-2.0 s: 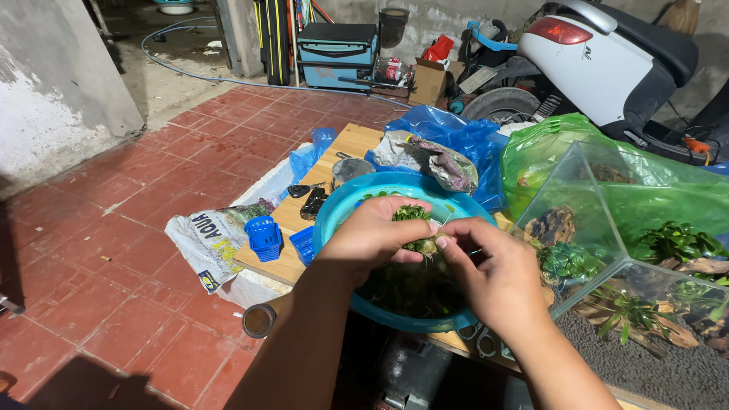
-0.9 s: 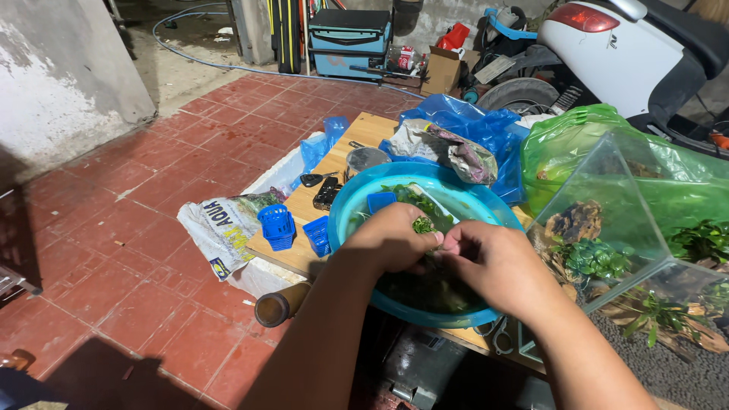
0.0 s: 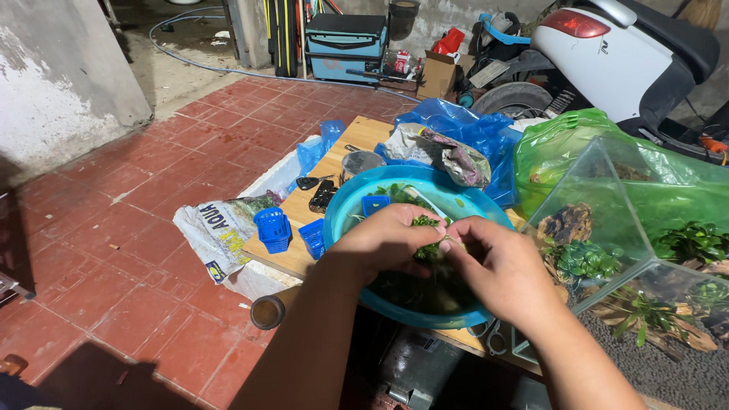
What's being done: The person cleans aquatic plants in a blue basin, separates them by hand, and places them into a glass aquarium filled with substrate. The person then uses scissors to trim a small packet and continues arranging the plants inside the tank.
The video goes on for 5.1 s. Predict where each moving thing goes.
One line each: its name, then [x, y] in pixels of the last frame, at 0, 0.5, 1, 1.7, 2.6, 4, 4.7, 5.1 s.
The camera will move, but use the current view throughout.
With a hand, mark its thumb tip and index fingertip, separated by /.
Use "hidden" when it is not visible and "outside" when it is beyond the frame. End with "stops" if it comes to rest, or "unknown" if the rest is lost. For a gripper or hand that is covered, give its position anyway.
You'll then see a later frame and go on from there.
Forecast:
left hand: [446, 234]/[446, 228] [450, 206]/[448, 207] [447, 209]/[448, 226] [446, 208]/[429, 221] [436, 196]/[433, 208] [440, 206]/[429, 229] [436, 197]/[431, 209] [440, 198]/[428, 220]
right hand: [448, 247]/[446, 239] [470, 229]/[463, 212] [451, 251]/[448, 233] [449, 252]/[444, 239] [449, 248]/[450, 247] [444, 249]/[448, 233] [448, 242]/[447, 221] [447, 241]/[459, 231]

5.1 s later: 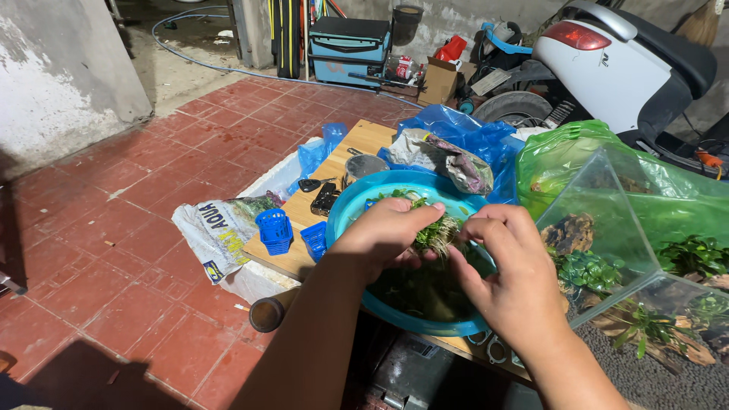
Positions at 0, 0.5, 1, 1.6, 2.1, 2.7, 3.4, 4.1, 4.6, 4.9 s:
small green aquatic plant clump with pale roots: [435, 233] [439, 236] [434, 239] [422, 228] [457, 228] [446, 219] [441, 231] stops
left hand: [446, 205]/[433, 226] [444, 206]/[425, 226] [446, 212]/[433, 240] [426, 201]/[423, 210] [470, 189]/[453, 201] [459, 208]/[442, 202] [444, 206]/[433, 216] [452, 230]/[462, 226] [463, 236]/[460, 225] [449, 235]/[460, 224]
right hand: [453, 248]/[465, 238] [452, 251]/[464, 233] [451, 254]/[453, 244] [460, 254]/[450, 247] [465, 242]/[476, 226] [457, 243]/[468, 234] [452, 243]/[465, 225] [465, 244]/[462, 232] [473, 241]/[466, 228] [483, 241]/[475, 230]

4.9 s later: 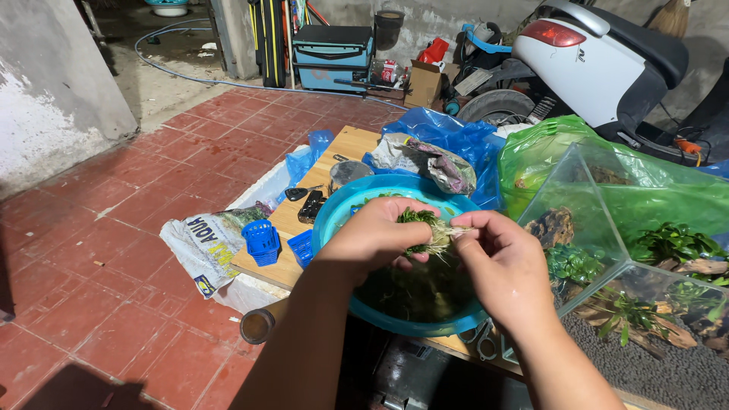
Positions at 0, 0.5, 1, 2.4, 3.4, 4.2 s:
small green aquatic plant clump with pale roots: [427, 232] [413, 237] [423, 234] [429, 240] [425, 234] [415, 230]
left hand: [429, 235]/[441, 223] [417, 225]/[421, 229] [432, 228]/[434, 232] [434, 235]/[442, 222] [435, 228]/[442, 219] [421, 211]/[427, 212]
right hand: [463, 238]/[455, 228] [431, 247]/[431, 237] [430, 246]/[444, 240] [457, 241]/[447, 232] [439, 245]/[447, 223] [439, 250]/[434, 238]

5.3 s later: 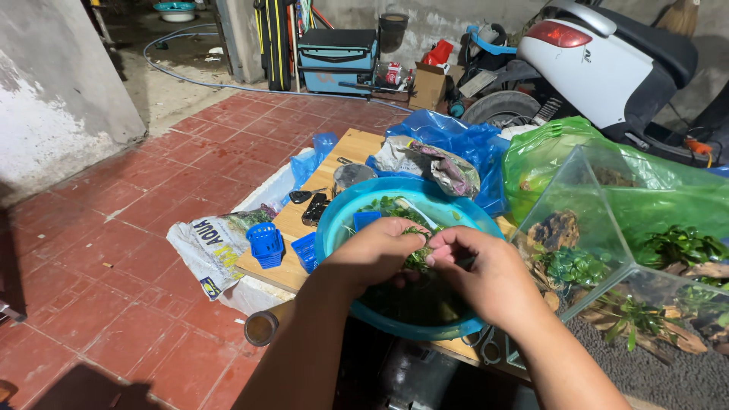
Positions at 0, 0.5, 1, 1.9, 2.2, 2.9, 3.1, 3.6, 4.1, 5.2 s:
small green aquatic plant clump with pale roots: [419, 251] [420, 247] [423, 247] [426, 239] [424, 234] [416, 231] [400, 267] [408, 269] [407, 244] [420, 235]
left hand: [425, 241]/[426, 243] [429, 246]/[438, 236] [425, 221]/[431, 223] [430, 236]/[443, 225] [439, 251]/[443, 224] [411, 243]/[427, 219] [375, 270]/[398, 266] [392, 258]/[397, 241] [409, 228]/[393, 236] [425, 233]/[437, 213]
right hand: [433, 262]/[430, 250] [436, 256]/[436, 255] [463, 233]/[447, 252] [433, 258]/[440, 243] [442, 260]/[450, 260] [450, 245]/[450, 257] [428, 308]/[424, 309] [422, 280]/[414, 279] [423, 285]/[429, 294] [446, 244]/[440, 240]

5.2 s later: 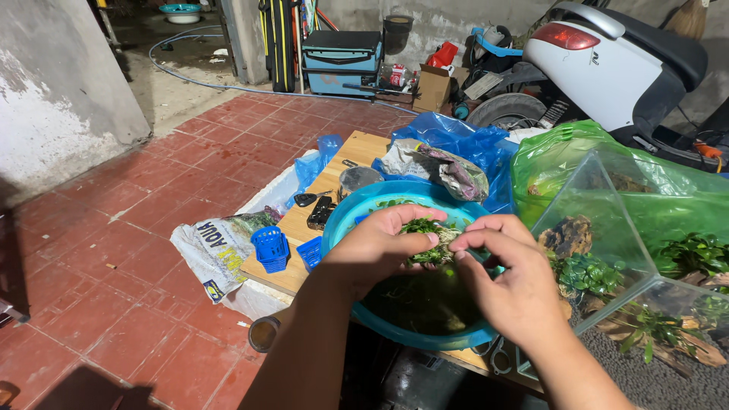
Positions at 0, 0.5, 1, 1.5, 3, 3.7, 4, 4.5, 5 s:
left hand: [437, 240]/[449, 219] [438, 238]/[448, 218] [435, 239]/[448, 217] [439, 244]/[453, 219] [464, 258]/[456, 228] [441, 242]/[433, 224] [439, 239]/[430, 224] [435, 240]/[428, 225] [442, 237]/[437, 224]
right hand: [459, 252]/[453, 248] [449, 255]/[455, 254] [458, 255]/[454, 243] [467, 247]/[455, 232] [460, 253]/[458, 242] [459, 249]/[468, 241] [452, 257]/[451, 240] [449, 256]/[455, 245] [455, 251]/[456, 255]

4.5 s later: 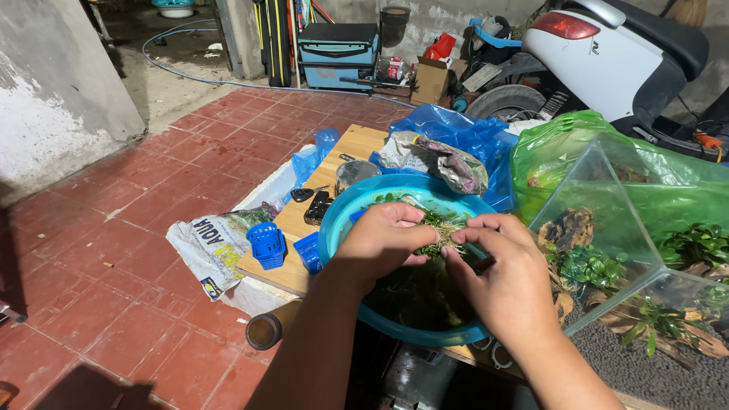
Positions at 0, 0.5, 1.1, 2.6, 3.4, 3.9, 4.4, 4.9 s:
small green aquatic plant clump with pale roots: [440, 238] [438, 239] [427, 241] [433, 243] [424, 255] [436, 237] [438, 235] [433, 226]
left hand: [435, 233]/[427, 218] [442, 231]/[437, 217] [435, 206]/[429, 230] [445, 237]/[441, 230] [418, 237]/[404, 232] [458, 252]/[434, 221] [449, 244]/[449, 217] [437, 236]/[439, 205]
right hand: [449, 250]/[456, 239] [455, 245]/[457, 249] [443, 252]/[442, 234] [464, 242]/[450, 235] [446, 277]/[448, 279] [467, 253]/[464, 243] [465, 257]/[460, 252] [461, 251]/[449, 247]

